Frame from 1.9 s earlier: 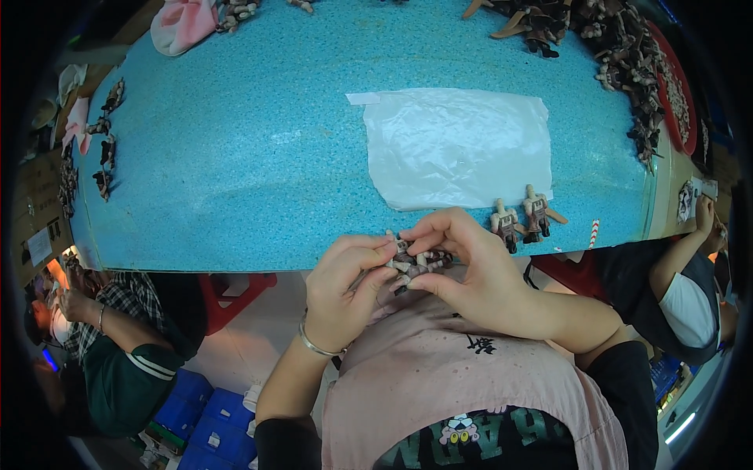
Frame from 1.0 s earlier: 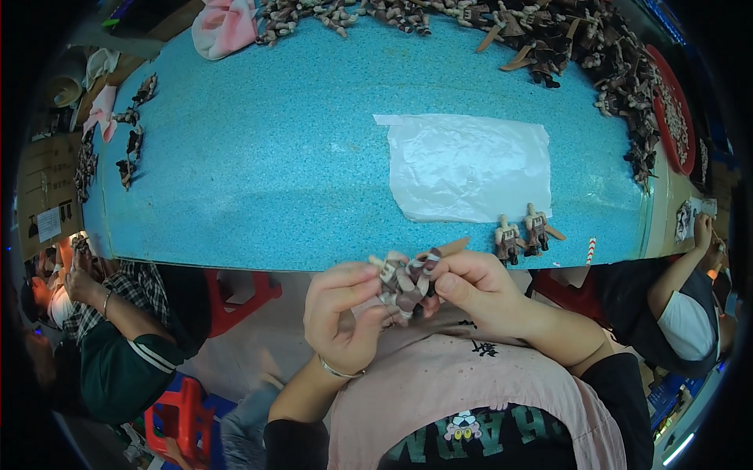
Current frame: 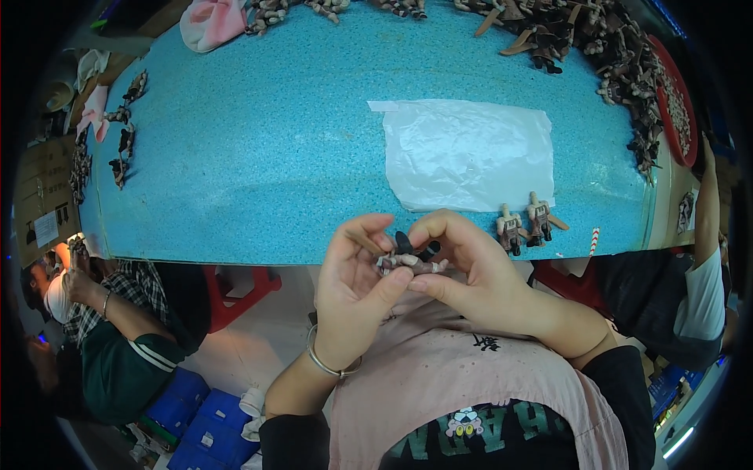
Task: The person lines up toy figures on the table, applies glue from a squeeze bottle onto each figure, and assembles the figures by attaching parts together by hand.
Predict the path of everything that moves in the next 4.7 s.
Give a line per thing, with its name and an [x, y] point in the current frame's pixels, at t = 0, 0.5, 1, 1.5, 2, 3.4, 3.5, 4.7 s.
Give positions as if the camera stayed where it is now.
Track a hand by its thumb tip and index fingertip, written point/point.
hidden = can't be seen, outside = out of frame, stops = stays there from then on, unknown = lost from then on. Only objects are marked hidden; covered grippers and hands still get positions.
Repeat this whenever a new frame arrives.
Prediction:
assembled brown and cream toy figure with tan sword: [406, 257] [403, 275] [402, 271] [380, 248] [381, 254] [153, 131] stops
brown toy figure with black boots and tan sword: [509, 229] [509, 229] [509, 229] [509, 229] [509, 229] [509, 229] [509, 229] [438, 243]
small cream and brown toy figure part: hidden hidden hidden hidden hidden [480, 48] [526, 108] [508, 175]
left hand: [405, 274]/[382, 219] [400, 313]/[401, 255] [362, 286]/[398, 247] [311, 243]/[369, 221] [307, 255]/[368, 225] [497, 266]/[510, 206] [489, 263]/[505, 204] [432, 280]/[402, 210]
right hand: [415, 282]/[415, 246] [418, 289]/[397, 237] [410, 297]/[389, 247] [408, 279]/[407, 231] [414, 281]/[412, 247] [473, 55]/[459, 45] [519, 116]/[503, 100] [501, 187]/[495, 168]

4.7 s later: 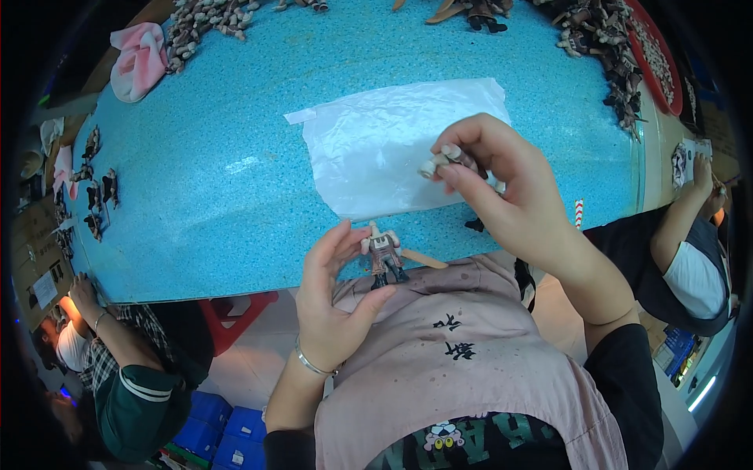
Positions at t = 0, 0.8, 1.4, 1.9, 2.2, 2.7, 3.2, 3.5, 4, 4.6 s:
brown toy figure with black boots and tan sword: [384, 254] [383, 270] [386, 268] [350, 277] [356, 297] [384, 309] [374, 294] [366, 308] [362, 307] [242, 253]
small cream and brown toy figure part: [453, 162] [394, 293] [393, 289] [370, 279] [380, 290] [388, 327] [373, 307] [372, 321] [369, 315] [252, 263]
left hand: [394, 288]/[344, 221] [400, 308]/[360, 241] [380, 293]/[369, 255] [344, 291]/[321, 271] [351, 311]/[323, 288] [381, 318]/[382, 292] [386, 321]/[351, 265] [384, 359]/[380, 294] [397, 335]/[379, 279] [286, 287]/[276, 239]
right hand: [447, 178]/[437, 158] [413, 310]/[392, 284] [409, 302]/[401, 281] [404, 296]/[394, 251] [404, 301]/[395, 307] [402, 308]/[413, 305] [392, 322]/[389, 285] [392, 326]/[361, 274] [392, 310]/[360, 274] [334, 189]/[293, 152]

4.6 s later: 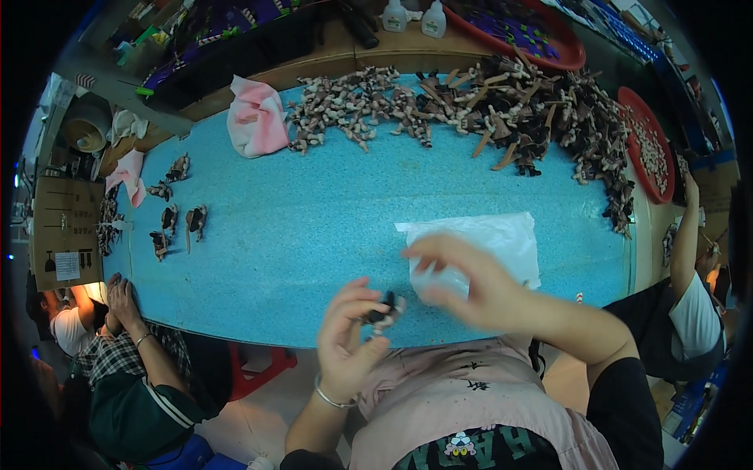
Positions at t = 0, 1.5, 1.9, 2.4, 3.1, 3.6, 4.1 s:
brown toy figure with black boots and tan sword: [382, 313] [220, 228] stops
brown toy figure with black boots and tan sword: [520, 300] [520, 300] [466, 329] [460, 329] stops
small cream and brown toy figure part: [389, 320] [220, 231] stops
small cream and brown toy figure part: hidden [533, 250] [504, 264] [485, 267] [465, 352] stops
left hand: [391, 341]/[382, 309] [497, 325]/[519, 285] [459, 358]/[451, 314] [457, 355]/[439, 311] [458, 365]/[447, 320] [457, 365]/[446, 321] [452, 349]/[453, 335]
right hand: [431, 282]/[412, 255] [533, 228]/[515, 234] [505, 268]/[497, 256] [484, 272]/[485, 264] [475, 360]/[467, 342] stops

